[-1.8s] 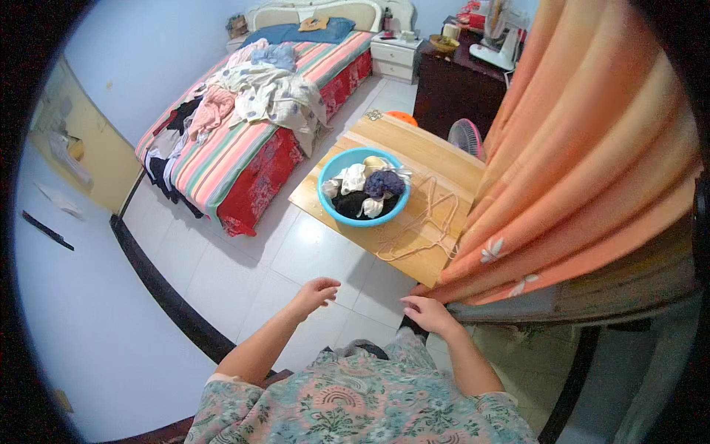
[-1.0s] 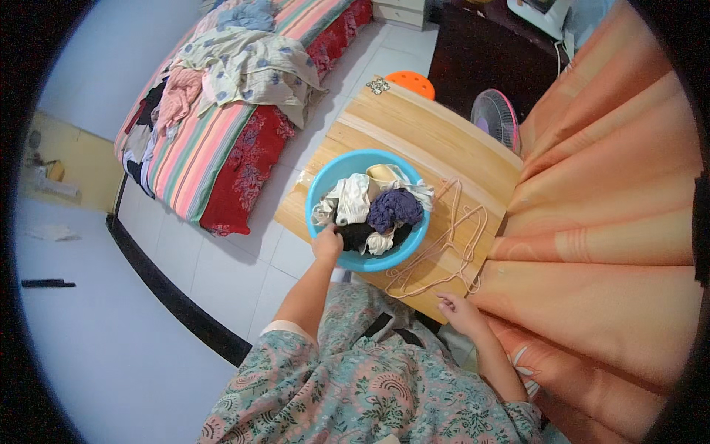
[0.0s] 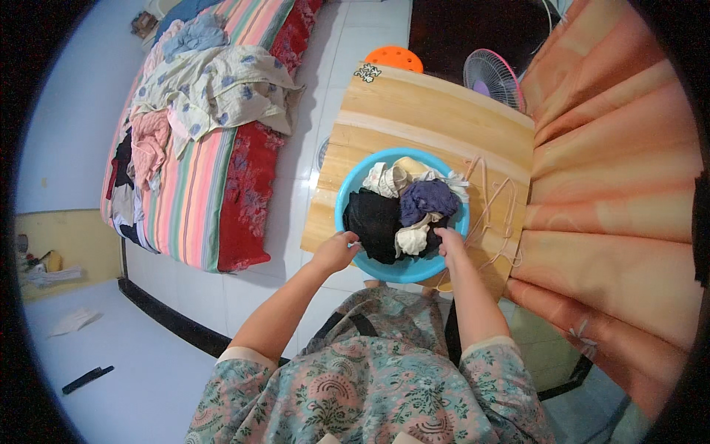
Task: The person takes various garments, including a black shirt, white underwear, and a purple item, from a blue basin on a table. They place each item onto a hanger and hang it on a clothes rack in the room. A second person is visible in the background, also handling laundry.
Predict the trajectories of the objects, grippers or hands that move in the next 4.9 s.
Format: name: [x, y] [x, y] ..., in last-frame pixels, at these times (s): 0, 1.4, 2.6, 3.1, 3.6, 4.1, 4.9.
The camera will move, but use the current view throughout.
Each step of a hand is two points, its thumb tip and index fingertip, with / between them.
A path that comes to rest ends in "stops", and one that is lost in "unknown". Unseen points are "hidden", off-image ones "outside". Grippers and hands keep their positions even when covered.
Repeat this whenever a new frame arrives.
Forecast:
black shirt: [434, 236] [569, 262] [498, 179] [426, 198] [437, 195] [441, 213] [432, 223]
left hand: [357, 245]/[354, 238] [474, 230]/[474, 177] [428, 92]/[442, 58] [453, 223]/[448, 195] [394, 213]/[433, 207] [446, 251]/[441, 224] [417, 250]/[422, 208]
right hand: [436, 227]/[436, 229] [637, 369]/[655, 278] [505, 168]/[484, 112] [425, 166]/[430, 152] [512, 149]/[441, 119] [430, 168]/[432, 157] [458, 203]/[439, 194]

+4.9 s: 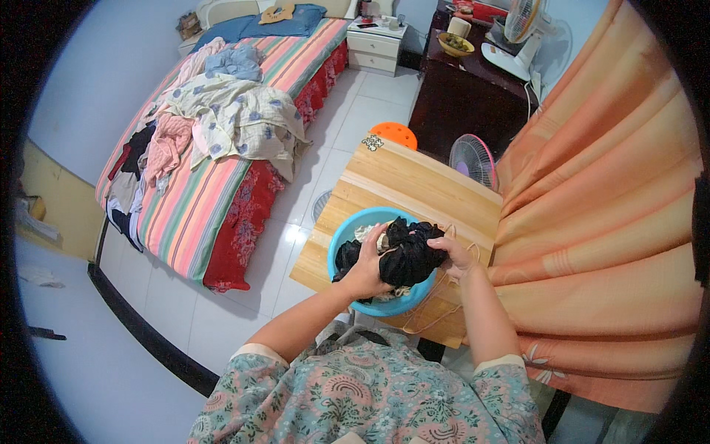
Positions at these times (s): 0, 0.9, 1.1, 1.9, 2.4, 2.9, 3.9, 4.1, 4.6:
black shirt: [409, 253] [371, 201] [369, 240] [394, 238] [404, 239] [411, 243] [378, 261] [377, 254] [381, 290]
pale pink hanger: [444, 294] [444, 294] [444, 294] [444, 294] [444, 294] [444, 294] [444, 294] [444, 294] [460, 259]
left hand: [395, 277]/[404, 243] [362, 200]/[380, 192] [334, 221]/[353, 221] [370, 237]/[383, 236] [379, 243]/[406, 245] [374, 228]/[390, 221] [366, 245]/[372, 234] [356, 237]/[361, 226] [364, 275]/[366, 268]
right hand: [429, 241]/[416, 236] [404, 240]/[394, 236] [436, 226]/[424, 222] [426, 218]/[416, 209] [429, 204]/[425, 193] [438, 228]/[441, 214] [391, 280]/[394, 268] [408, 296]/[409, 288] [447, 277]/[442, 280]

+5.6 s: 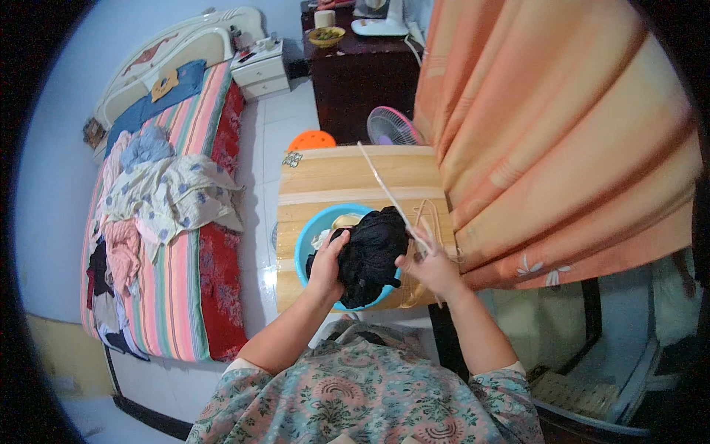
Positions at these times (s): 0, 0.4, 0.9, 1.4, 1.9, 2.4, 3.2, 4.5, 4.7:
black shirt: [369, 253] [476, 328] [585, 383] [591, 396] [605, 393] [616, 405] [612, 390] [592, 422] [588, 425]
pale pink hanger: [407, 225] [551, 326] [630, 385] [641, 408] hidden hidden [621, 423] [633, 394] [632, 413]
left hand: [346, 232]/[355, 229] [464, 311]/[464, 301] [552, 330]/[544, 323] [552, 322]/[545, 317] [583, 305]/[580, 310] [605, 359]/[624, 341] [654, 352]/[655, 360] [623, 420]/[650, 380] [624, 416]/[640, 390]
right hand: [399, 254]/[404, 230] [515, 325]/[518, 312] [624, 395]/[624, 385] unknown

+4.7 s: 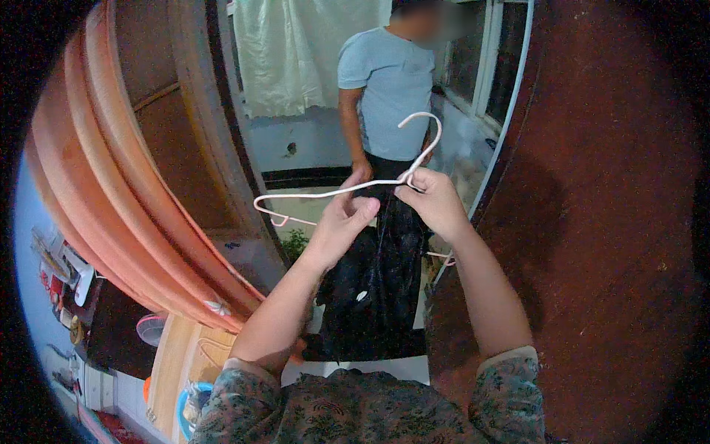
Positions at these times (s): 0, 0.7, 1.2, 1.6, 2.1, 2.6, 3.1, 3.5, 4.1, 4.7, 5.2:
black shirt: [374, 277] [396, 238] [379, 171] [374, 173] [400, 171] [400, 128] [394, 125] [429, 128] [422, 143] [391, 131] [295, 215]
pale pink hanger: [383, 194] [413, 181] [391, 139] [364, 121] [362, 130] [320, 97] [342, 85] [407, 95] [401, 123] [367, 127] [323, 159]
left hand: [383, 211]/[366, 178] [403, 200]/[389, 174] [380, 146]/[380, 149] [349, 126]/[346, 127] [358, 126]/[353, 134] [321, 111]/[317, 118] [354, 85]/[353, 88] [434, 94]/[415, 85] [395, 111]/[387, 108] [374, 101]/[372, 101] [291, 117]/[300, 107]
right hand: [396, 192]/[395, 187] [399, 179]/[398, 174] [398, 173]/[409, 157] [417, 181]/[415, 176] [448, 170]/[441, 167] [446, 99]/[438, 102] [416, 57]/[408, 60] [438, 56]/[427, 56] [438, 81]/[434, 82] [413, 100]/[405, 102] [356, 245]/[350, 254]

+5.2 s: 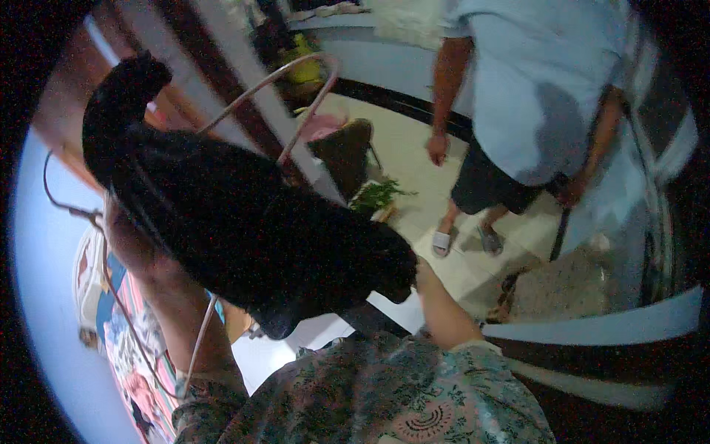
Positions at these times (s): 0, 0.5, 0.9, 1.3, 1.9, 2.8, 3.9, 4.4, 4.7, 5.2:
black shirt: [250, 228] [251, 318] [221, 328] [175, 347] [164, 378] [138, 377] [151, 403] [153, 407] [132, 408] [129, 402]
pale pink hanger: [155, 255] [204, 358] [214, 372] [194, 403] [157, 360] [101, 366] [118, 374] [121, 387] [120, 391] [103, 376]
left hand: [123, 179]/[137, 153] [199, 320]/[205, 317] [205, 379]/[201, 372] [178, 403]/[190, 397] [157, 353]/[159, 339] [109, 375]/[109, 364] [112, 370]/[110, 360] [115, 396]/[116, 389] [120, 391]/[123, 385] [114, 390]/[106, 390]
right hand: [393, 253]/[384, 256] [292, 290]/[277, 265] [194, 276]/[189, 290] [153, 306]/[152, 320] [165, 393]/[162, 394] [155, 373]/[164, 361] [109, 371]/[113, 371] [118, 377]/[122, 374] [109, 386]/[108, 381] [102, 381]/[97, 374]

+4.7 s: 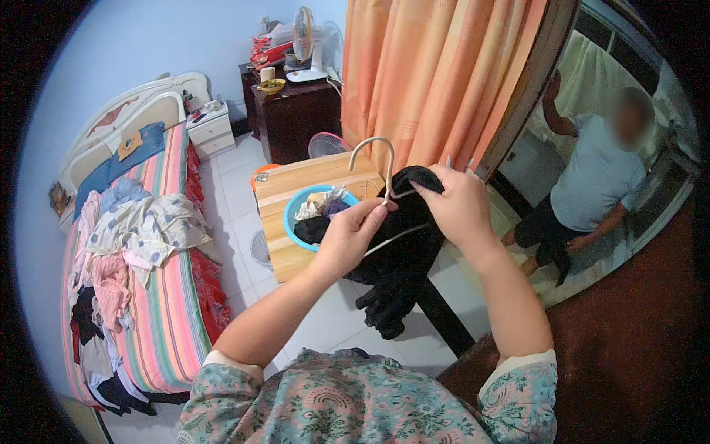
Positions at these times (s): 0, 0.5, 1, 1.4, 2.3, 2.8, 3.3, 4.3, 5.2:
black shirt: [397, 250] [410, 233] [453, 261] [462, 289] [449, 241] [461, 244] [486, 261] [538, 230] [504, 190]
pale pink hanger: [388, 211] [424, 165] [468, 189] [502, 235] [500, 182] [511, 182] [509, 223] [592, 180] hidden
left hand: [383, 212]/[388, 208] [341, 209]/[340, 194] [403, 236]/[408, 224] [401, 183]/[411, 192] [431, 155]/[417, 145] [445, 148]/[430, 138] [490, 133]/[472, 138] [371, 211]/[373, 210] [310, 232]/[309, 231]
right hand: [422, 183]/[429, 177] [449, 166]/[454, 151] [497, 185]/[503, 171] [533, 241]/[525, 221] [534, 234]/[552, 206] [549, 237]/[564, 213] [559, 250]/[561, 241] [617, 224]/[619, 228] [449, 223]/[450, 216]

